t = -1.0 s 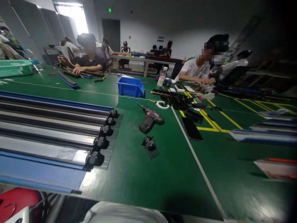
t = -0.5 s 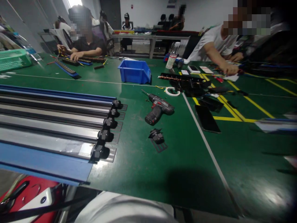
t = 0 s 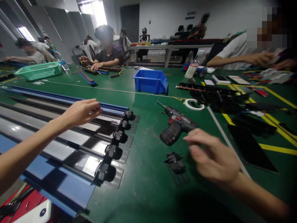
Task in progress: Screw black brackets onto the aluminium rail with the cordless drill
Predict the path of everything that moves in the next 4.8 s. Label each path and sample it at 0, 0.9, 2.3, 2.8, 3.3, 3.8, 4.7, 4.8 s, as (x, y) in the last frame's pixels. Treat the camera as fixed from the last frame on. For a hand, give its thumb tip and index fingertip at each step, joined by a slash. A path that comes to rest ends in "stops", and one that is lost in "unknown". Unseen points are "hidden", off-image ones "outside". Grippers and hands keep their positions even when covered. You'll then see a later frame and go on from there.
blue aluminium rail: (44, 177) (25, 160) hidden outside (91, 89) (100, 95) (97, 99) (97, 99)
left hand: (100, 111)/(99, 110) (107, 107)/(108, 105) unknown

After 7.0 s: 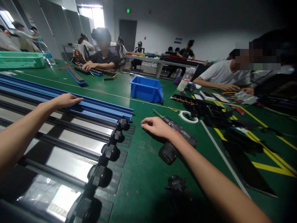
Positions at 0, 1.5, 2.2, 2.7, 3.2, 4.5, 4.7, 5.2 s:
blue aluminium rail: (81, 103) (51, 100) stops
left hand: (84, 100)/(79, 102) (82, 100)/(79, 105) (78, 101)/(76, 106) (71, 105)/(70, 109) (70, 106)/(68, 111) (71, 106)/(70, 110) stops
right hand: (143, 125)/(141, 126) outside/(44, 193) outside/(42, 197) outside outside (94, 188)/(101, 173) (84, 217)/(101, 206) outside/(101, 203)

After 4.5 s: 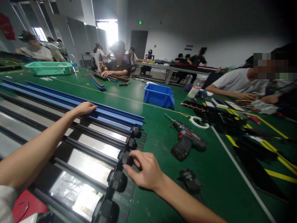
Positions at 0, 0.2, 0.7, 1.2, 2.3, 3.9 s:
right hand: (125, 167)/(129, 157) (120, 185)/(130, 181) (117, 196)/(129, 180) (118, 196)/(130, 181) (175, 121)/(173, 122) (165, 112)/(164, 109)

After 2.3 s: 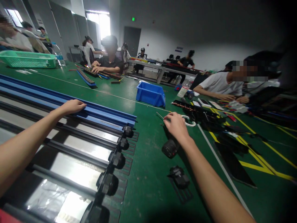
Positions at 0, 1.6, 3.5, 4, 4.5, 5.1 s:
black bracket: (179, 178) (179, 178) (177, 175) (146, 121) (144, 124) (140, 124)
right hand: (166, 120)/(164, 120) (157, 111)/(156, 107) (171, 176)/(170, 161) (143, 125)/(142, 115) (142, 126)/(143, 119) (142, 128)/(139, 120)

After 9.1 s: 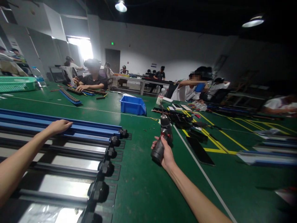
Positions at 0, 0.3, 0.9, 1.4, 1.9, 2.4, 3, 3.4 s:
cordless drill: (164, 134) (167, 136) (160, 141) (154, 134) (156, 135) stops
left hand: (74, 124)/(71, 124) (74, 123)/(70, 125) (74, 123)/(71, 125) (75, 121)/(70, 123) (124, 128)/(118, 128) (123, 132)/(118, 131) stops
right hand: (161, 136)/(156, 136) (164, 137)/(161, 137) (159, 140)/(154, 136) (152, 133)/(147, 130) (154, 134)/(149, 132) (154, 137)/(149, 136) stops

